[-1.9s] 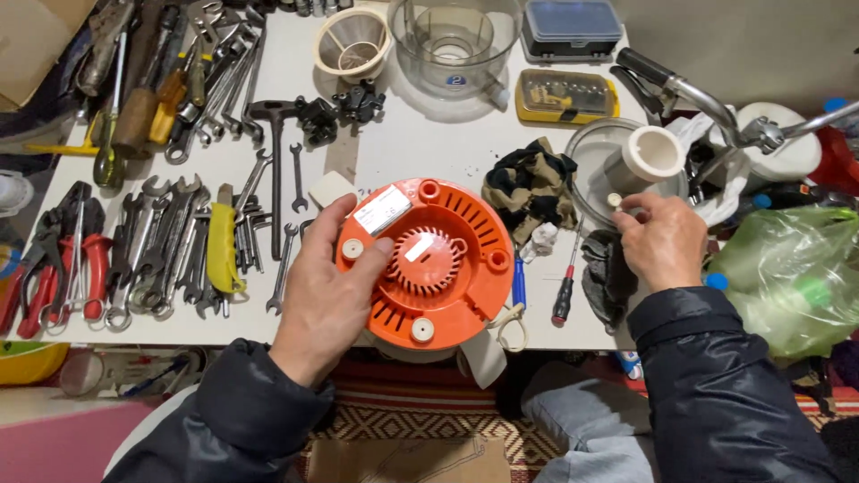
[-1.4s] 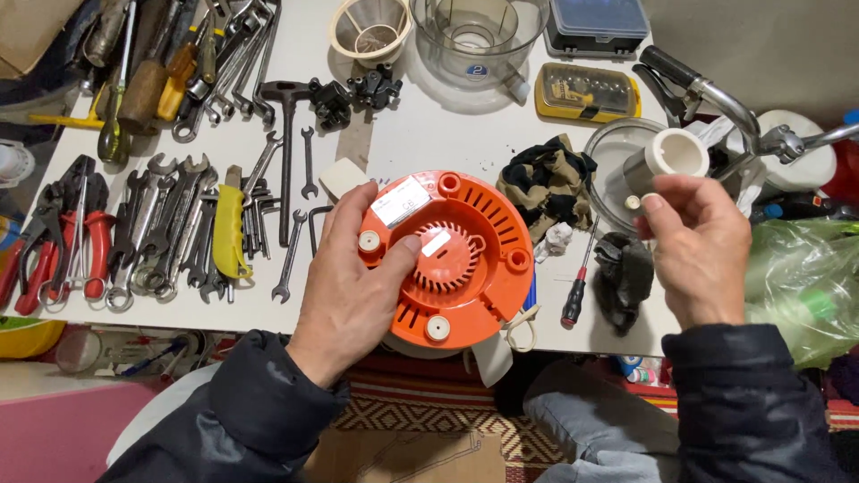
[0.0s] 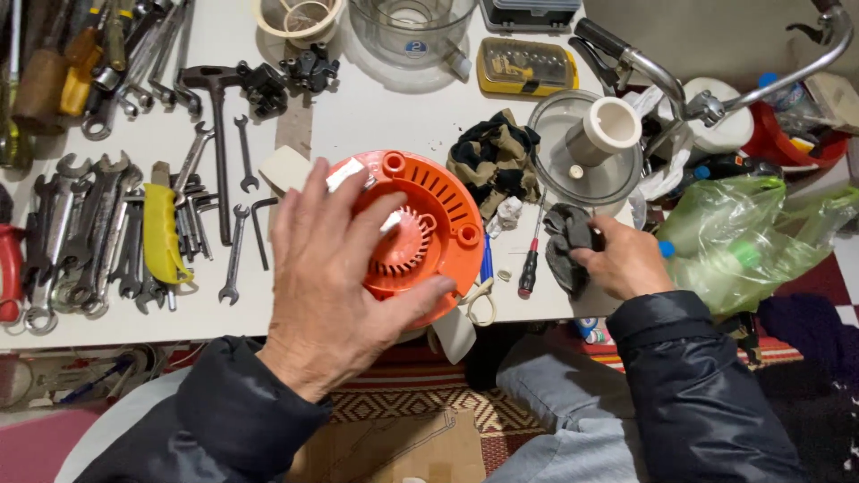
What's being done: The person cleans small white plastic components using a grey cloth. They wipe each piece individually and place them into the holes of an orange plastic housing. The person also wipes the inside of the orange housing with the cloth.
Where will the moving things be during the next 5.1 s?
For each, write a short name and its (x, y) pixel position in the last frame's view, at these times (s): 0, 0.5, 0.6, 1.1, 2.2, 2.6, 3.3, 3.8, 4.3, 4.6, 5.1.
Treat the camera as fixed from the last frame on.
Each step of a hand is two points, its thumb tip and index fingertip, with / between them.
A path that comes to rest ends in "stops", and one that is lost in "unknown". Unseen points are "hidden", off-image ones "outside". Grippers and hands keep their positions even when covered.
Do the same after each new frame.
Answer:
grey cloth: (569, 246) (491, 242) (422, 260) (377, 241) (382, 254) (371, 230) (397, 212) (376, 221) (412, 223) (449, 220) (489, 228)
left hand: (444, 285)/(395, 200) (453, 332)/(436, 271) (452, 328)/(430, 263) (448, 323)/(428, 265) (447, 325)/(429, 264) (454, 323)/(423, 276) (428, 316)/(440, 301) (434, 323)/(441, 307) (377, 266)/(395, 238) (358, 240)/(365, 243) (406, 270)/(397, 221)
right hand: (577, 253)/(588, 229) (568, 245)/(556, 229) (521, 251)/(507, 224) (494, 229)/(460, 212) (477, 250)/(472, 239) (480, 254)/(468, 229) (483, 254)/(476, 226) (481, 244)/(475, 222) (483, 247)/(479, 229) stops

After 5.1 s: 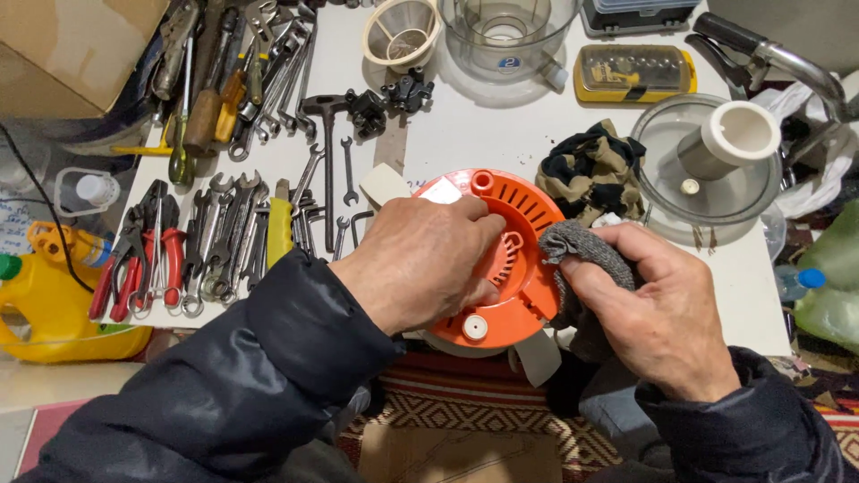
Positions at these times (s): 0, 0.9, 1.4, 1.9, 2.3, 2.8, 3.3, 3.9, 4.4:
grey cloth: (585, 262) (599, 269) (603, 270) (611, 270) (678, 236) (676, 244) (672, 247) (658, 249) (653, 253)
left hand: (491, 287)/(485, 239) (500, 288)/(506, 228) (503, 285)/(511, 227) (501, 284)/(503, 224) (481, 255)/(480, 243) (436, 236)/(472, 216) (442, 239)/(468, 213) (452, 245)/(466, 208) (438, 253)/(467, 215)
right hand: (573, 264)/(569, 256) (580, 262)/(566, 246) (583, 261)/(568, 245) (588, 259)/(572, 248) (661, 229)/(660, 217) (693, 259)/(696, 253) (685, 252)/(697, 247) (678, 257)/(684, 247) (653, 241)/(673, 224)

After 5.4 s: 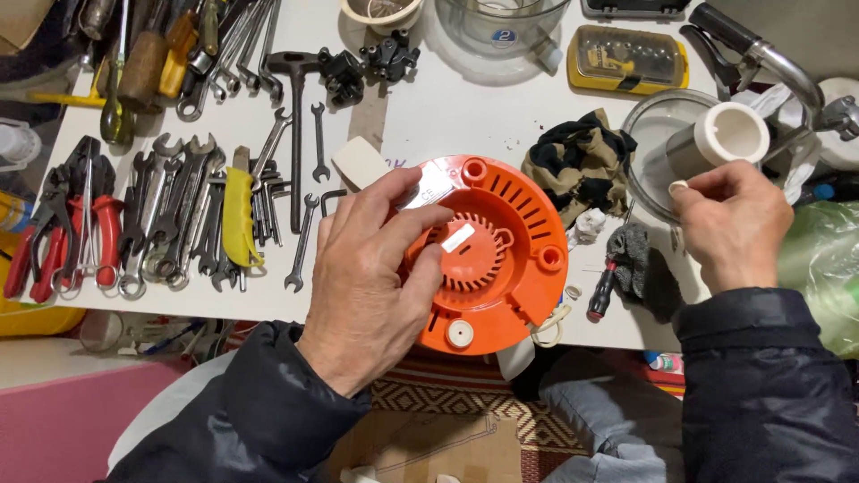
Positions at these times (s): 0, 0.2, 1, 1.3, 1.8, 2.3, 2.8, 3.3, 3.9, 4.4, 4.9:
grey cloth: (640, 267) (640, 267) (640, 267) (640, 267) (640, 267) (640, 267) (640, 267) (640, 267) (660, 262) (572, 277) (589, 287)
small white plastic cap: (678, 188) (659, 187) (556, 254) (560, 253) (559, 251) (578, 257) (579, 267) (581, 266) (559, 262) (562, 264) (566, 267)
left hand: (427, 253)/(447, 214) (440, 251)/(446, 219) (545, 360)/(503, 288) (542, 359)/(499, 290) (540, 361)/(500, 288) (542, 287)/(549, 246) (571, 290)/(580, 235) (582, 287)/(572, 276) (552, 277)/(558, 261) (560, 267)/(558, 247) (559, 268)/(562, 263)
right hand: (677, 189)/(687, 189) (654, 187)/(666, 174) (563, 253)/(559, 242) (578, 236)/(556, 235) (562, 270)/(554, 241) (591, 273)/(576, 236) (603, 276)/(584, 243) (658, 250)/(658, 216) (690, 265)/(696, 262) (573, 292)/(594, 249) (609, 239)/(603, 222)

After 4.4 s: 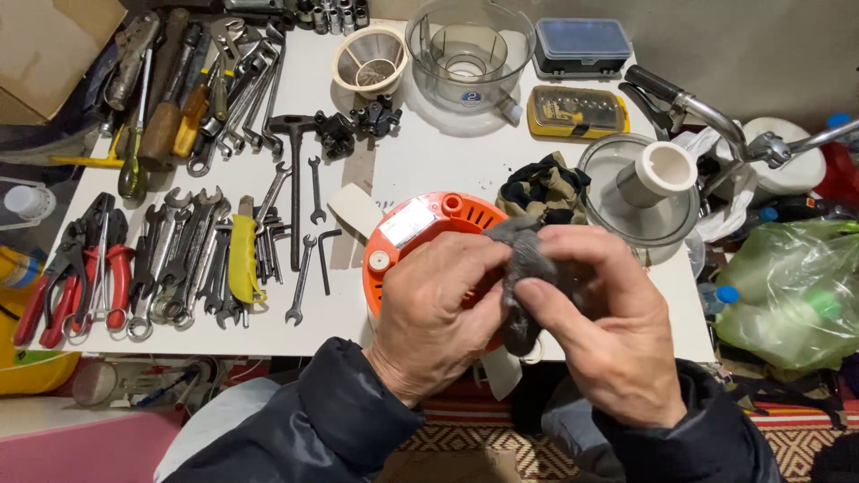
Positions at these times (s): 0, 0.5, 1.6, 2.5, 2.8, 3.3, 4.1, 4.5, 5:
grey cloth: (526, 279) (546, 291) (544, 299) (530, 299) (521, 300) (526, 295) (523, 300) (532, 305) (522, 296)
left hand: (514, 270)/(511, 253) (512, 270)/(514, 265) (519, 280)/(513, 272) (501, 283)/(503, 269) (497, 281)/(511, 259) (498, 281)/(508, 261) (501, 280)/(510, 272) (512, 285)/(516, 268) (497, 276)/(508, 265)
right hand: (529, 291)/(541, 256) (556, 250)/(551, 238) (549, 259)/(555, 243) (539, 268)/(542, 250) (515, 280)/(518, 265) (529, 273)/(535, 259) (522, 279)/(527, 265) (536, 267)/(549, 253) (523, 280)/(527, 243)

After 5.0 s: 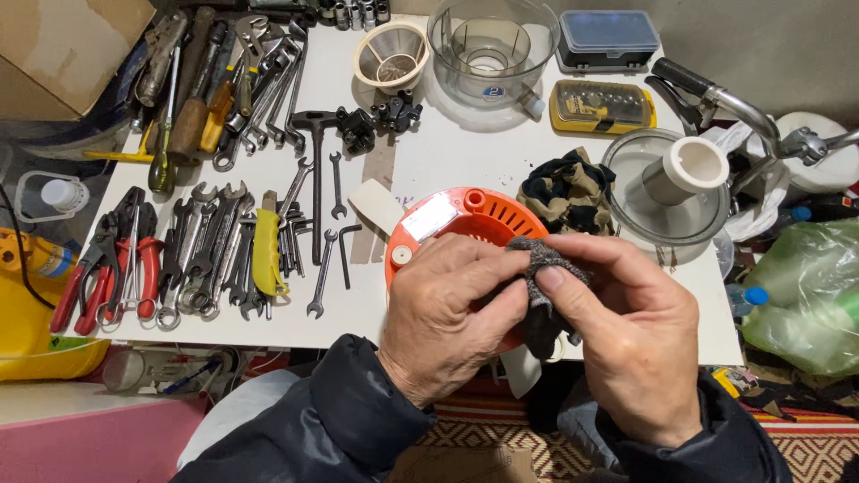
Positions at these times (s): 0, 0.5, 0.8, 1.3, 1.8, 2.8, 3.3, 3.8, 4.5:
grey cloth: (545, 293) (550, 312) (553, 303) (544, 294) (548, 313) (536, 301) (552, 307) (546, 309) (563, 332)
small white plastic cap: (540, 274) (544, 278) (545, 271) (543, 272) (542, 272) (532, 264) (528, 261) (534, 273) (543, 292)
left hand: (520, 272)/(532, 261) (542, 286)/(546, 264) (544, 282)/(544, 261) (527, 274)/(534, 254) (539, 281)/(540, 264) (528, 275)/(535, 262) (531, 277)/(531, 259) (526, 280)/(535, 267) (549, 309)/(542, 288)
right hand: (547, 276)/(551, 240) (565, 269)/(567, 250) (569, 264)/(574, 238) (560, 277)/(560, 250) (565, 270)/(569, 256) (546, 275)/(547, 256) (570, 267)/(569, 248) (546, 283)/(551, 269) (566, 288)/(572, 272)

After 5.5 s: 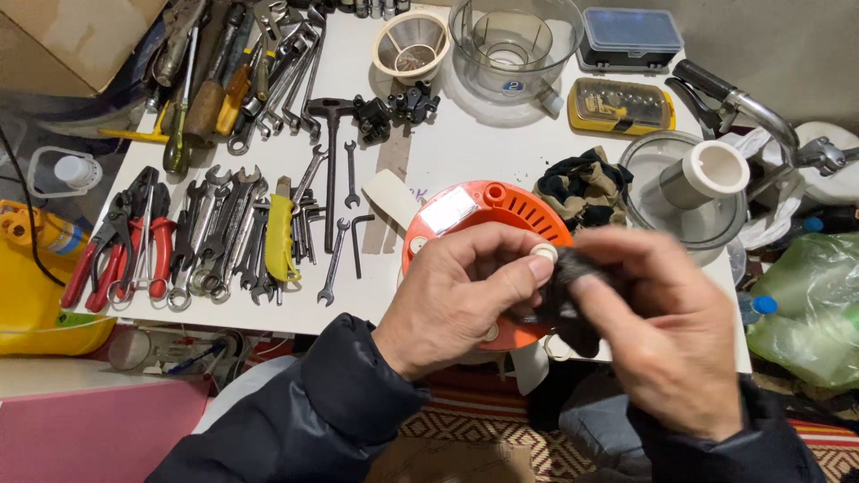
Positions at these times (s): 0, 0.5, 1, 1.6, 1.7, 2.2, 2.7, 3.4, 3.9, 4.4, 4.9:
grey cloth: (572, 298) (564, 295) (565, 297) (563, 305) (560, 306) (551, 318) (558, 309) (552, 303) (554, 301) (545, 309) (537, 291)
small white plastic cap: (544, 254) (537, 251) (536, 253) (537, 262) (535, 264) (530, 251) (533, 265) (524, 248) (524, 260) (521, 248) hidden
left hand: (547, 267)/(552, 264) (537, 262)/(552, 242) (536, 263)/(551, 238) (538, 267)/(546, 262) (539, 269)/(545, 266) (527, 252)/(533, 245) (533, 266)/(539, 266) (524, 253)/(532, 241) (527, 265)/(526, 237) (521, 250)/(502, 229) (526, 265)/(507, 243)
right hand: (578, 280)/(581, 250) (569, 279)/(559, 258) (563, 266)/(563, 241) (558, 273)/(556, 261) (560, 271)/(555, 258) (545, 292)/(540, 285) (556, 272)/(555, 261) (554, 274)/(553, 255) (559, 268)/(560, 250) (534, 297)/(525, 287) (548, 285)/(548, 266)

